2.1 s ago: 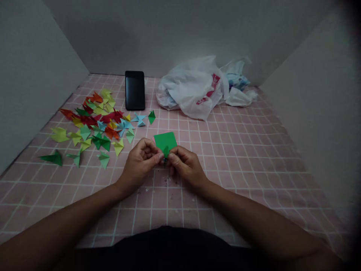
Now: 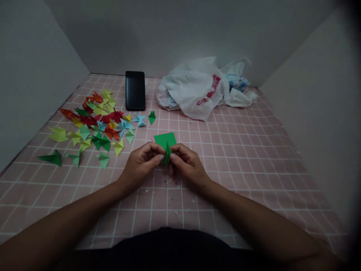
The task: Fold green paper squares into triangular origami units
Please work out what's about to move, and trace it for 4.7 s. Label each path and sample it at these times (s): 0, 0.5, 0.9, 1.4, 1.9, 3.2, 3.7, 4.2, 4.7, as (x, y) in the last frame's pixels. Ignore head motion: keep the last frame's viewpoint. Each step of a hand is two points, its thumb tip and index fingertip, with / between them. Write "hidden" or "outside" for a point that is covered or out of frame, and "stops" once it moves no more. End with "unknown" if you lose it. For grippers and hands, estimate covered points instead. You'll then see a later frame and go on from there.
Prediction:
left hand: (165, 156)/(162, 154) (167, 158)/(163, 156) (166, 157)/(163, 154) (164, 158)/(163, 156) (165, 151)/(164, 156) (165, 155)/(165, 158) (166, 156)/(164, 161) (168, 160)/(163, 165) (175, 161)/(172, 150)
right hand: (169, 155)/(168, 156) (169, 159)/(170, 161) (168, 158)/(172, 160) (169, 158)/(170, 156) (171, 158)/(170, 160) (168, 159)/(170, 161) (167, 156)/(173, 159) (168, 156)/(176, 160) (172, 168)/(176, 164)

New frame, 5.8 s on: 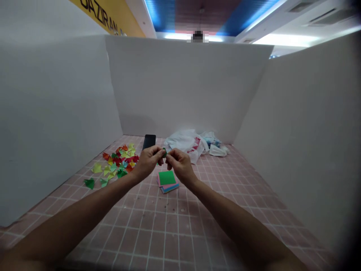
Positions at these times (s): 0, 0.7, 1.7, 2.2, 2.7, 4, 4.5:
small folded green origami piece: (165, 153) (170, 146) (169, 148) (168, 149) (170, 149) stops
left hand: (168, 151)/(164, 157) (170, 145)/(167, 144) (169, 147)/(167, 145) (169, 147)/(167, 145) (171, 148)/(166, 147) (170, 148)/(169, 149) (172, 149)/(171, 150)
right hand: (164, 155)/(168, 161) (171, 144)/(172, 150) (169, 147)/(172, 151) (169, 147)/(172, 151) (170, 146)/(172, 149) (171, 147)/(173, 150) (172, 148)/(173, 150)

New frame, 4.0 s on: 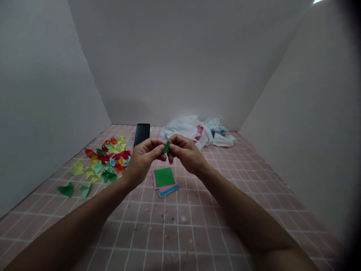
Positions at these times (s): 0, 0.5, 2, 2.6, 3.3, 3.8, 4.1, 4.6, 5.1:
left hand: (166, 146)/(164, 146) (169, 148)/(167, 148) (166, 149)/(166, 147) (164, 149)/(164, 148) (162, 151)/(164, 154) (163, 155)/(172, 153) (163, 154)/(169, 152) (164, 152)/(169, 149) (164, 151)/(166, 152)

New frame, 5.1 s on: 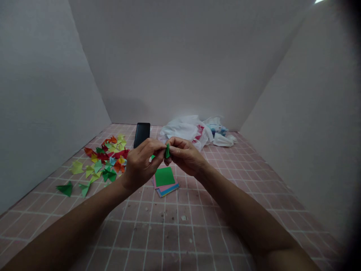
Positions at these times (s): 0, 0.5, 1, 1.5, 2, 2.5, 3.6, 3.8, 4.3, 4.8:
left hand: (164, 150)/(167, 150) (164, 149)/(167, 150) (164, 150)/(168, 150) (163, 150)/(169, 149) (166, 145)/(163, 146) (166, 145)/(166, 149) (167, 149)/(165, 154) (169, 151)/(167, 157) (167, 152)/(165, 158) (165, 147)/(162, 154)
right hand: (169, 147)/(169, 150) (169, 148)/(169, 150) (169, 148)/(170, 149) (169, 147)/(170, 149) (167, 147)/(168, 150) (165, 146)/(170, 150) (165, 146)/(169, 151) (166, 145)/(170, 153) (164, 146)/(170, 156) (162, 149)/(168, 156)

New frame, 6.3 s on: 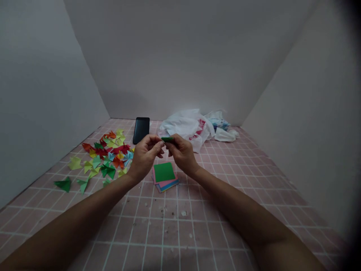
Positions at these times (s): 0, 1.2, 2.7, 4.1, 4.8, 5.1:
small folded green origami piece: (167, 140) (164, 143) (163, 144) (164, 148) (158, 146) (159, 147)
left hand: (165, 142)/(161, 143) (165, 141)/(162, 145) (165, 146)/(163, 148) (165, 148)/(162, 150) (159, 144)/(154, 146) (159, 147)/(157, 148)
right hand: (165, 143)/(167, 147) (166, 144)/(163, 149) (162, 144)/(166, 149) (166, 146)/(168, 149) (162, 149)/(165, 150) (161, 151)/(161, 151)

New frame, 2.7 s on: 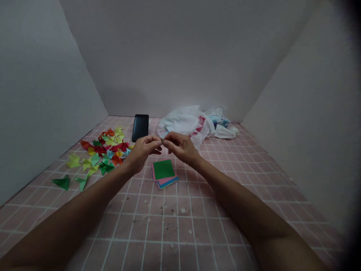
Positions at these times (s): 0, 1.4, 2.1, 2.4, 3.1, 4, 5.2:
small folded green origami piece: (162, 142) (163, 145) (157, 143) (158, 144) (157, 148) (159, 146) (159, 145)
left hand: (164, 143)/(162, 145) (164, 145)/(161, 147) (158, 142)/(153, 143) (158, 144)/(156, 145) (159, 146)/(158, 148) (159, 145)/(154, 147) (159, 144)/(155, 145)
right hand: (161, 141)/(165, 146) (165, 143)/(167, 146) (161, 146)/(164, 147) (160, 148)/(160, 148) (161, 149)/(161, 151) (160, 147)/(163, 150) (164, 147)/(164, 142)

